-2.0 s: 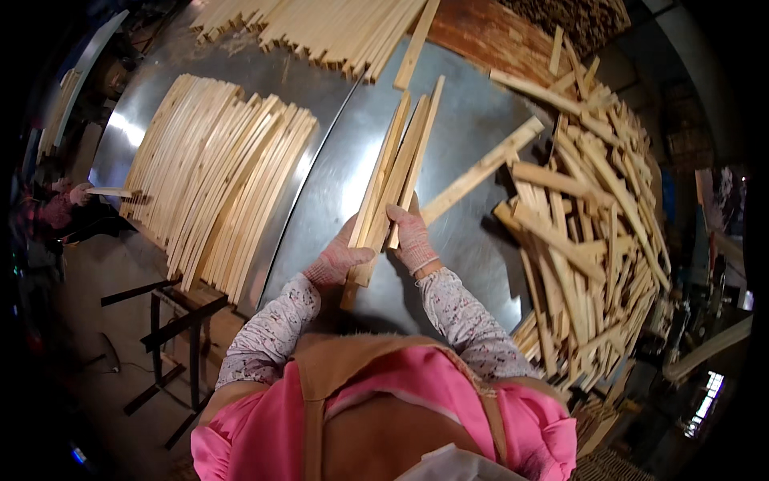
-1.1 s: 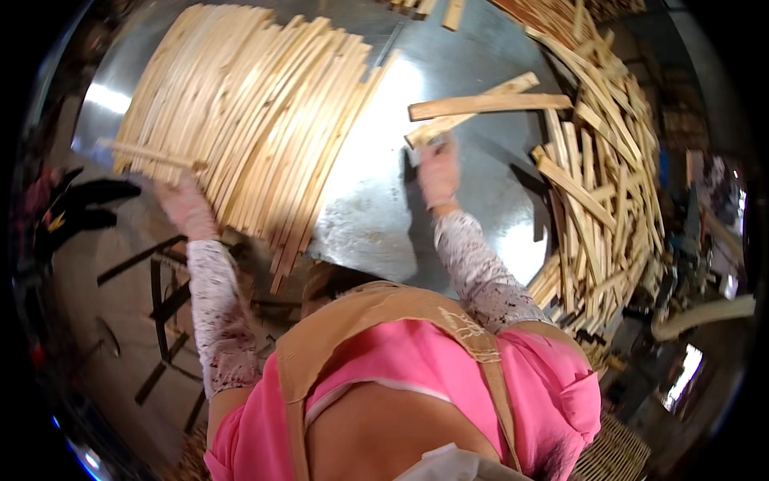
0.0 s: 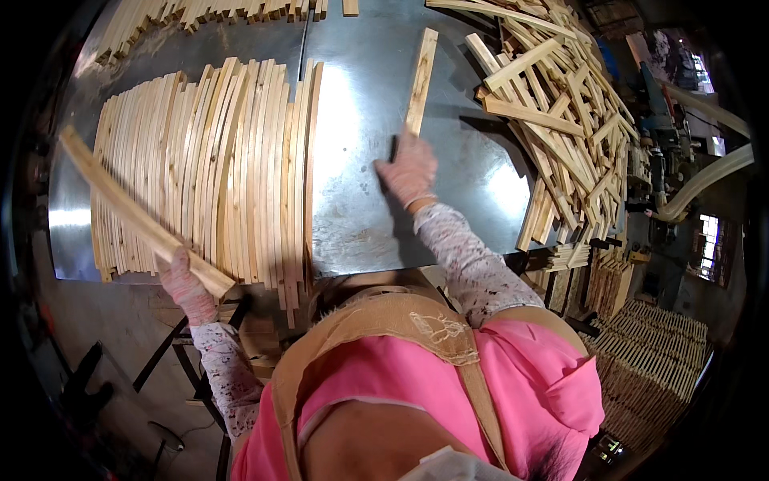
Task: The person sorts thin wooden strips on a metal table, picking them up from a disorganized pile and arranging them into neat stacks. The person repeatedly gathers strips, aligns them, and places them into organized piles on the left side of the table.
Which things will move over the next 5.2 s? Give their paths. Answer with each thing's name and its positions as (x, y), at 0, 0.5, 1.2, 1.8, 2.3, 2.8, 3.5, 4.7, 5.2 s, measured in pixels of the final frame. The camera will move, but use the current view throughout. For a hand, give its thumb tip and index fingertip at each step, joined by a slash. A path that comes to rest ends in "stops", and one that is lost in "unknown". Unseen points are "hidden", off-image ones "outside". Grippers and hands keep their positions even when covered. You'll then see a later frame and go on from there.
short knotted wooden strip: (417, 102) (452, 138) (494, 175) (535, 398) (457, 419) (447, 417) (455, 413) hidden hidden
long curved pale wooden strip: (138, 219) (324, 140) (474, 123) (608, 185) (611, 271) (599, 283) (573, 261) (557, 316) (568, 285)
left hand: (176, 246)/(159, 242) (339, 199)/(331, 181) (463, 174)/(459, 165) (561, 210)/(559, 198) (580, 267)/(581, 256) (570, 285)/(571, 279) (556, 261)/(548, 263) (549, 285)/(551, 291) (557, 265)/(560, 256)
right hand: (384, 155)/(406, 132) (456, 188)/(446, 173) (509, 234)/(509, 209) (520, 384)/(521, 386) (454, 403)/(447, 404) (447, 412)/(440, 410) (452, 398)/(449, 400) (542, 344)/(553, 341) (553, 289)/(546, 291)

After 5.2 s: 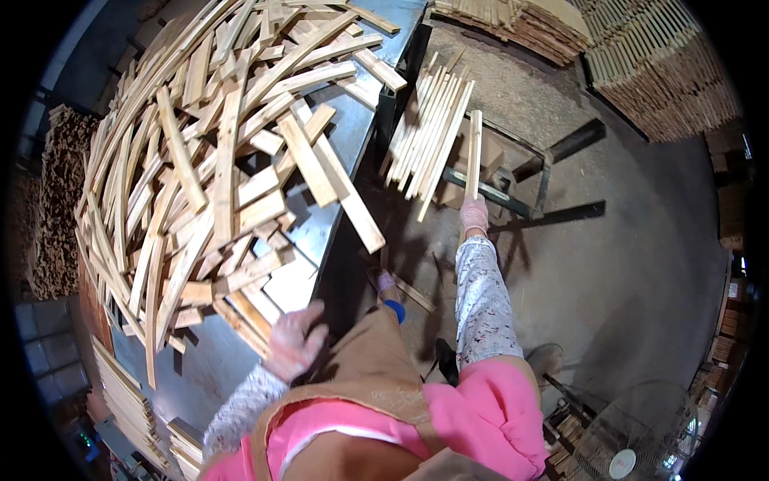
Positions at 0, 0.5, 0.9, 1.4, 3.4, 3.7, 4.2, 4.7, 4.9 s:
curved tan wooden strip: (154, 307) (154, 307) (154, 307) (174, 295) hidden hidden hidden hidden hidden
long curved pale wooden strip: (473, 162) (459, 167) hidden hidden hidden hidden hidden hidden hidden
pale wooden strips: hidden hidden (175, 290) (193, 412) (138, 366) (179, 431) (208, 448) (206, 463) (214, 469)
small bunch of wooden strips: hidden hidden hidden hidden (124, 206) (118, 324) (201, 420) (204, 438) (217, 446)
left hand: (322, 331)/(315, 308) (308, 321)/(297, 303) (197, 301)/(177, 284) (241, 432)/(230, 428) (184, 372)/(174, 364) (188, 413)/(186, 403) (219, 431)/(219, 428) (242, 458)/(233, 458) (257, 456)/(239, 456)
right hand: (469, 192)/(472, 197) (458, 162)/(453, 163) (347, 177)/(339, 153) (169, 289)/(153, 281) (140, 227)/(140, 220) (132, 327)/(139, 324) (221, 430)/(210, 411) (247, 442)/(246, 438) (245, 448)/(242, 437)

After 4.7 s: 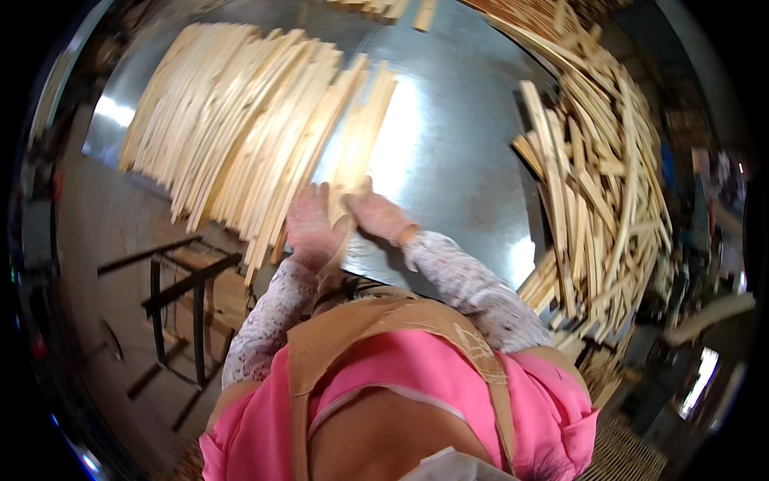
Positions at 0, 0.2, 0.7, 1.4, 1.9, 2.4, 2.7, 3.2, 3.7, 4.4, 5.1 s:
pale wooden strips: (345, 156) (319, 161) (339, 155) hidden hidden hidden hidden hidden hidden hidden hidden
small bunch of wooden strips: (367, 144) (342, 160) (332, 175) (332, 175) (332, 175) (332, 175) hidden hidden hidden hidden hidden
bunch of mixed wooden strips: hidden hidden (546, 175) (457, 169) (443, 132) (397, 159) (387, 174) (379, 165) (372, 181) hidden hidden
curved golden wooden strip: hidden hidden hidden (542, 180) (542, 180) (542, 180) (542, 180) (544, 178) (508, 153) (418, 197) (419, 127)
flat wooden strip: hidden hidden hidden hidden hidden hidden hidden hidden (489, 172) (376, 179) (374, 205)
left hand: (337, 211)/(320, 185) (329, 225)/(317, 190) (489, 210)/(477, 195) (454, 176)/(459, 181) (423, 200)/(403, 179) (392, 226)/(375, 195) (380, 224)/(375, 207) (376, 252)/(366, 223) (512, 215)/(494, 201) (379, 234)/(353, 205) (388, 213)/(375, 201)
right hand: (357, 215)/(353, 206) (349, 212)/(354, 200) (555, 222)/(578, 217) (475, 190)/(470, 186) (441, 145)/(432, 149) (396, 178)/(402, 173) (442, 171)/(441, 178) (519, 197)/(535, 181) (519, 172)/(513, 171) (415, 203)/(428, 189) (414, 100)/(414, 98)

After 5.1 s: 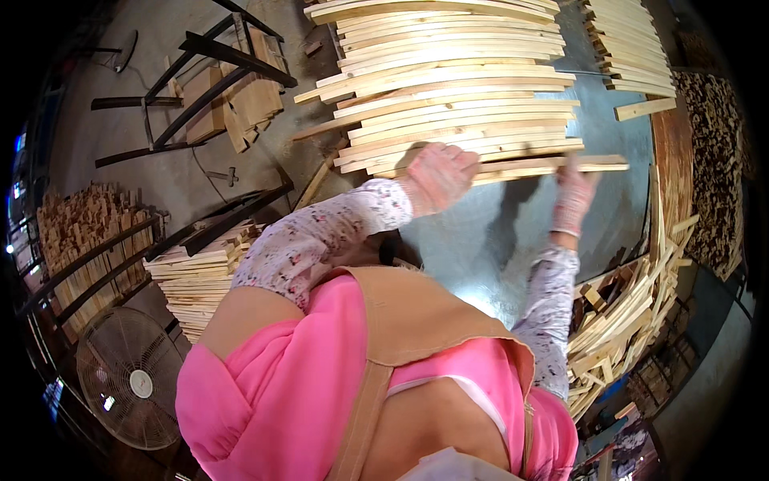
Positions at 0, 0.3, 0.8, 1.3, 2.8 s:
curved golden wooden strip: (547, 165) (536, 162) (481, 191) (475, 157) (475, 157)
flat wooden strip: (463, 168) (478, 163) hidden hidden hidden
thin wooden strip: hidden hidden hidden (544, 346) (519, 217)
left hand: (466, 187)/(467, 167) (478, 173)/(486, 157) (445, 63)/(437, 61) (493, 95)/(514, 68) (453, 213)/(468, 195)
right hand: (576, 150)/(573, 148) (549, 147)/(532, 143) (533, 203)/(552, 189) (513, 356)/(526, 364) (480, 292)/(493, 284)

